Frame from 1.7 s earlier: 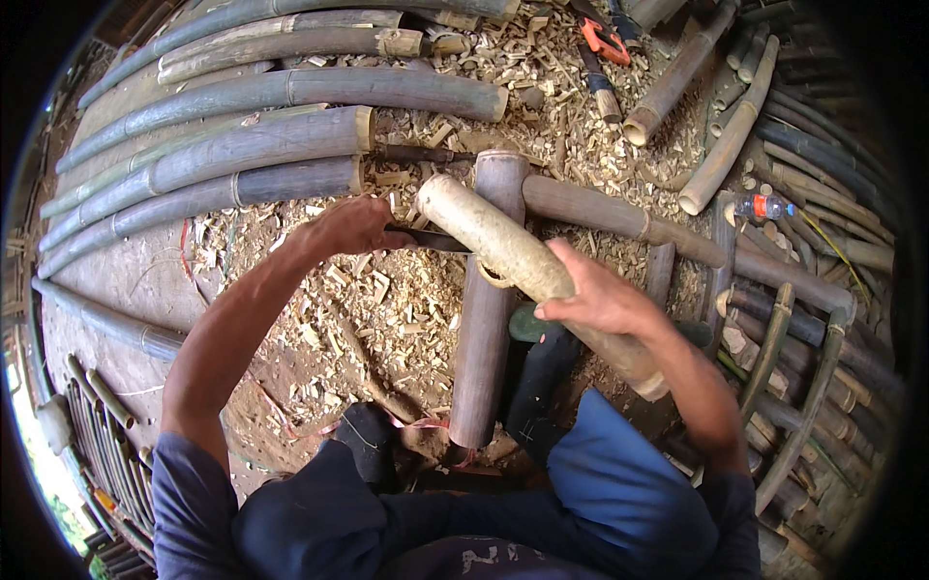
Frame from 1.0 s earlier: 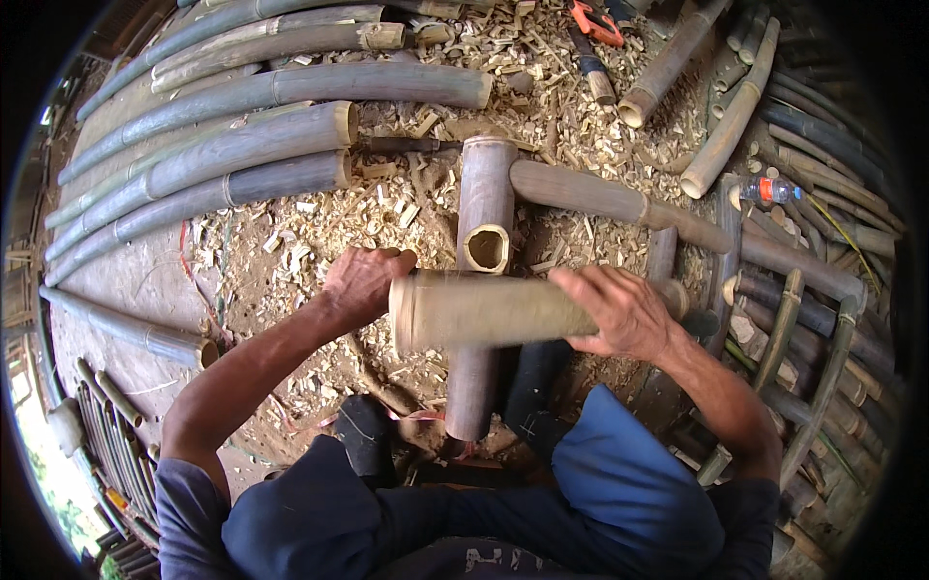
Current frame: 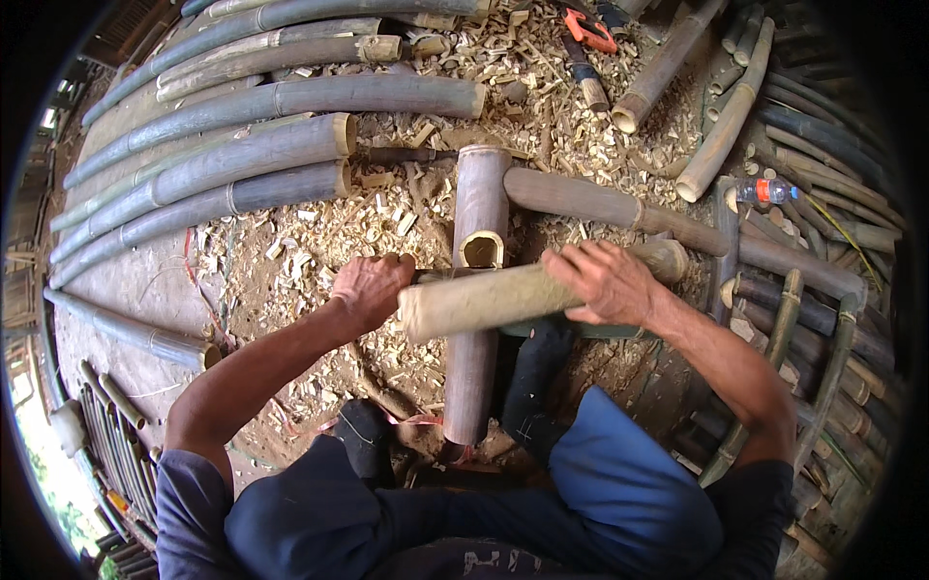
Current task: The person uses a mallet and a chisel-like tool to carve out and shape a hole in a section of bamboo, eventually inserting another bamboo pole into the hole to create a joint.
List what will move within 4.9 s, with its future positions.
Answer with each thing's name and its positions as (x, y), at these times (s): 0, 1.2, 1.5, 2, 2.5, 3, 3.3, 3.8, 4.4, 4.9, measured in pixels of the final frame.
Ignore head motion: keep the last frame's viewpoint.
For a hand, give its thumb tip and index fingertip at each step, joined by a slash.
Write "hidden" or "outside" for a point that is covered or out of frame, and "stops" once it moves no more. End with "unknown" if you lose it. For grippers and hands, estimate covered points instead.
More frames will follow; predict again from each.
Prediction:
pale bamboo mallet: (544, 286) (591, 220) (629, 255) (623, 263) (609, 294) (644, 268) (619, 291) (641, 284) (617, 289) (563, 306)
straight knife with black handle: (424, 277) (431, 265) (457, 227) (448, 226) (449, 224) (448, 229) (444, 232) (446, 234) (423, 254) (411, 281)
left hand: (396, 281)/(396, 268) (425, 280)/(409, 268) (440, 242)/(406, 246) (435, 236)/(411, 235) (434, 234)/(403, 232) (434, 239)/(397, 238) (430, 241)/(387, 243) (433, 244)/(389, 252) (422, 264)/(396, 252) (399, 280)/(390, 277)
right hand: (575, 309)/(547, 257) (602, 278)/(616, 209) (618, 303)/(632, 250) (608, 319)/(633, 257) (610, 331)/(630, 271) (632, 317)/(661, 253) (619, 333)/(638, 277) (611, 338)/(640, 279) (614, 334)/(637, 277) (582, 339)/(586, 274)

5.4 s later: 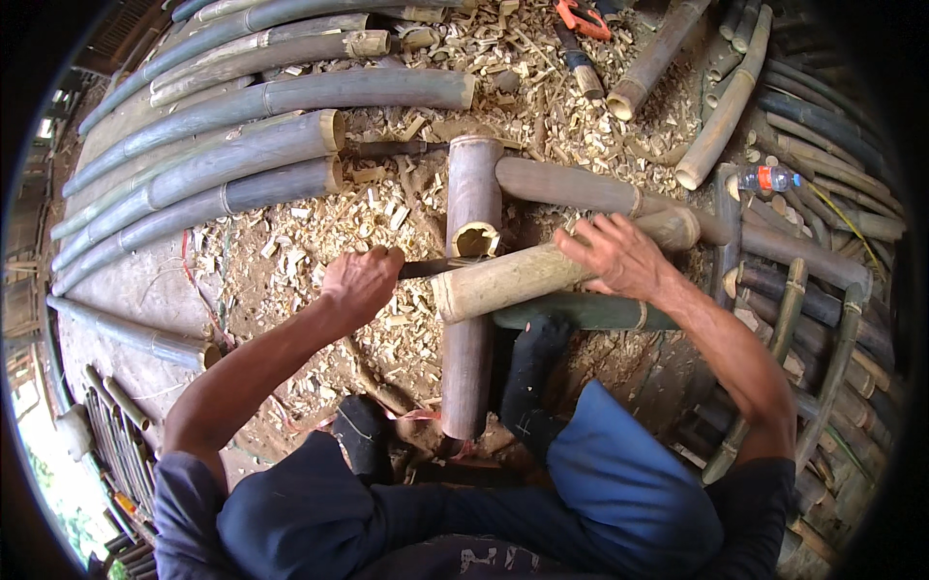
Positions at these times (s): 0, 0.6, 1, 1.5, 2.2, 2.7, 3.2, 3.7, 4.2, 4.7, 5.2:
pale bamboo mallet: (563, 262) (558, 257) (621, 218) (609, 280) (625, 282) (603, 287) (556, 324) (615, 229) (536, 277) (546, 254) (525, 267)
straight knife with black handle: (418, 268) (411, 265) (452, 214) (443, 228) (442, 234) (429, 280) (430, 265) (419, 200) (403, 229) (402, 263) (397, 265)
left hand: (382, 278)/(381, 268) (389, 266)/(388, 257) (442, 231)/(419, 234) (430, 242)/(407, 240) (433, 243)/(394, 251) (408, 288)/(408, 252) (391, 271)/(394, 254) (401, 221)/(377, 227) (388, 237)/(369, 235) (388, 274)/(386, 241) (362, 262)/(371, 255)
right hand: (587, 284)/(559, 236) (586, 279)/(558, 223) (602, 258)/(628, 200) (605, 322)/(628, 254) (617, 324)/(642, 256) (605, 332)/(625, 260) (594, 330)/(561, 279) (600, 275)/(624, 213) (540, 320)/(556, 247) (545, 301)/(564, 220) (556, 291)/(506, 241)

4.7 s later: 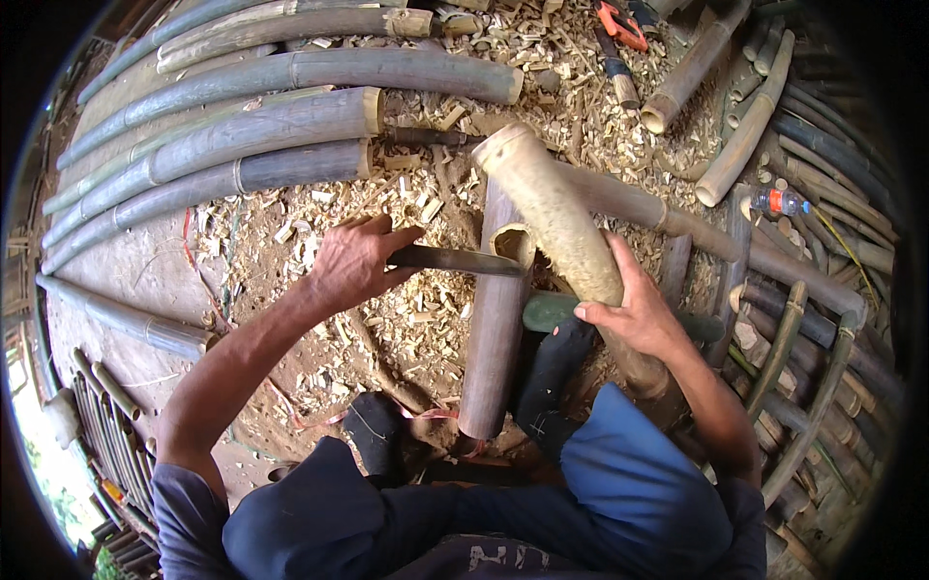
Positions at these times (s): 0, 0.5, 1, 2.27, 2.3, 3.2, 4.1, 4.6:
pale bamboo mallet: (584, 261) (559, 271) (534, 309) (571, 246) (572, 243) (638, 370) (652, 387) (659, 396)
straight knife with black handle: (431, 257) (421, 257) (430, 257) (442, 221) (444, 221) (271, 250) (284, 253) (284, 253)
left hand: (417, 268)/(417, 233) (386, 253)/(394, 245) (383, 258)/(404, 235) (425, 231)/(408, 221) (425, 231)/(407, 221) (249, 289)/(249, 282) (503, 368)/(465, 350) (462, 301)/(455, 301)
right hand: (581, 307)/(603, 228) (584, 296)/(546, 244) (564, 321)/(521, 279) (561, 294)/(581, 227) (560, 293)/(583, 225) (615, 424)/(642, 398) (602, 434)/(624, 427) (619, 445)/(637, 438)

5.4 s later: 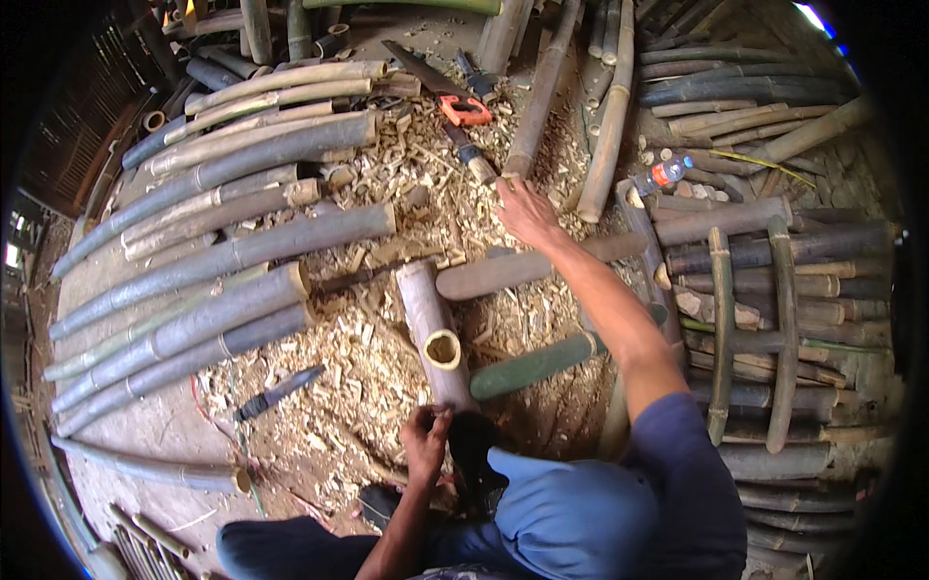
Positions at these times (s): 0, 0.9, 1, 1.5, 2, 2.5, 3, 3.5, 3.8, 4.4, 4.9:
curved carving knife with wooden handle: (467, 152) (490, 165) (508, 202) (562, 311) (503, 367) (500, 337) (456, 285) (501, 359) (473, 357) (457, 411) (412, 398)
left hand: (446, 413)/(443, 413) (408, 420)/(407, 417) (416, 415)/(415, 412) (467, 391)/(460, 380) (546, 416)/(587, 357) (519, 353)/(538, 306) (469, 313)/(412, 281) (519, 377)/(516, 306) (521, 359)/(492, 302) (487, 392)/(478, 324) (389, 420)/(378, 404)
right hand: (504, 207)/(506, 185) (494, 186)/(494, 171) (520, 194)/(511, 180) (569, 272)/(529, 258) (505, 368)/(497, 361) (507, 345)/(507, 329) (456, 311)/(458, 309) (511, 377)/(499, 357) (505, 352)/(492, 338) (455, 368)/(442, 375) (441, 382)/(423, 390)

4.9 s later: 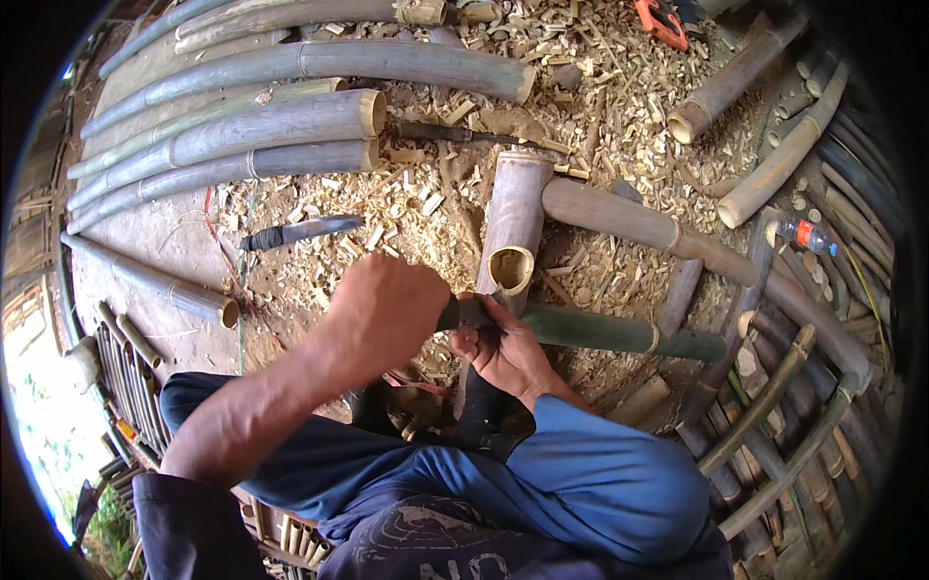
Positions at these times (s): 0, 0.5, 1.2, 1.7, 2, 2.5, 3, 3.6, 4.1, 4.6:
curved carving knife with wooden handle: (450, 312) (502, 364) (507, 361) (427, 322) (433, 318) (441, 300) (477, 280) (452, 283) (471, 284) (490, 285)
left hand: (412, 327)/(407, 303) (508, 389)/(485, 374) (529, 388)/(503, 367) (434, 357)/(411, 338) (427, 340)/(409, 316) (412, 314)/(403, 292) (442, 273)/(444, 265) (420, 278)/(417, 273) (484, 294)/(485, 287) (457, 302)/(453, 292)
right hand: (490, 300)/(466, 302) (519, 306)/(508, 312) (516, 298)/(510, 314) (474, 278)/(460, 286) (489, 280)/(472, 284) (503, 273)/(485, 272) (512, 266)/(501, 261) (500, 269)/(489, 264) (511, 261)/(499, 252) (512, 266)/(499, 259)

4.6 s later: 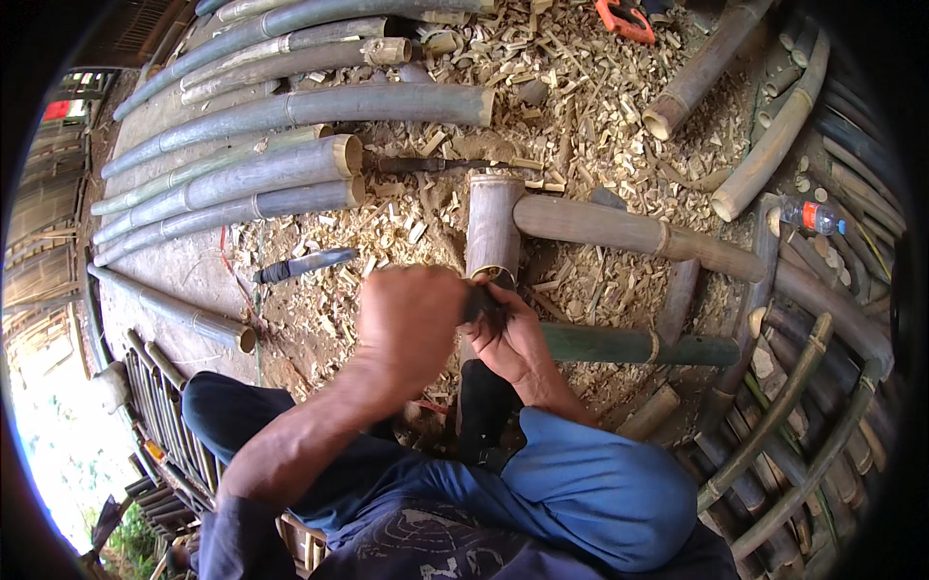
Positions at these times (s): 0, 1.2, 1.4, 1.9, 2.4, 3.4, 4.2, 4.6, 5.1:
curved carving knife with wooden handle: (470, 303) (506, 377) (461, 370) (505, 343) (549, 315) (546, 277) (553, 282) (553, 226) (548, 315)
left hand: (435, 320)/(431, 310) (527, 406)/(496, 389) (479, 398)/(456, 380) (466, 308)/(461, 305) (556, 366)/(619, 326) (574, 302)/(611, 239) (582, 309)/(617, 258) (543, 253)/(498, 190) (578, 332)/(594, 243)
right hand: (495, 283)/(481, 278) (511, 323)/(509, 338) (473, 322)/(472, 332) (499, 276)/(473, 271) (543, 344)/(546, 319) (575, 277)/(581, 256) (578, 279)/(590, 263) (546, 248)/(548, 243) (563, 329)/(554, 289)

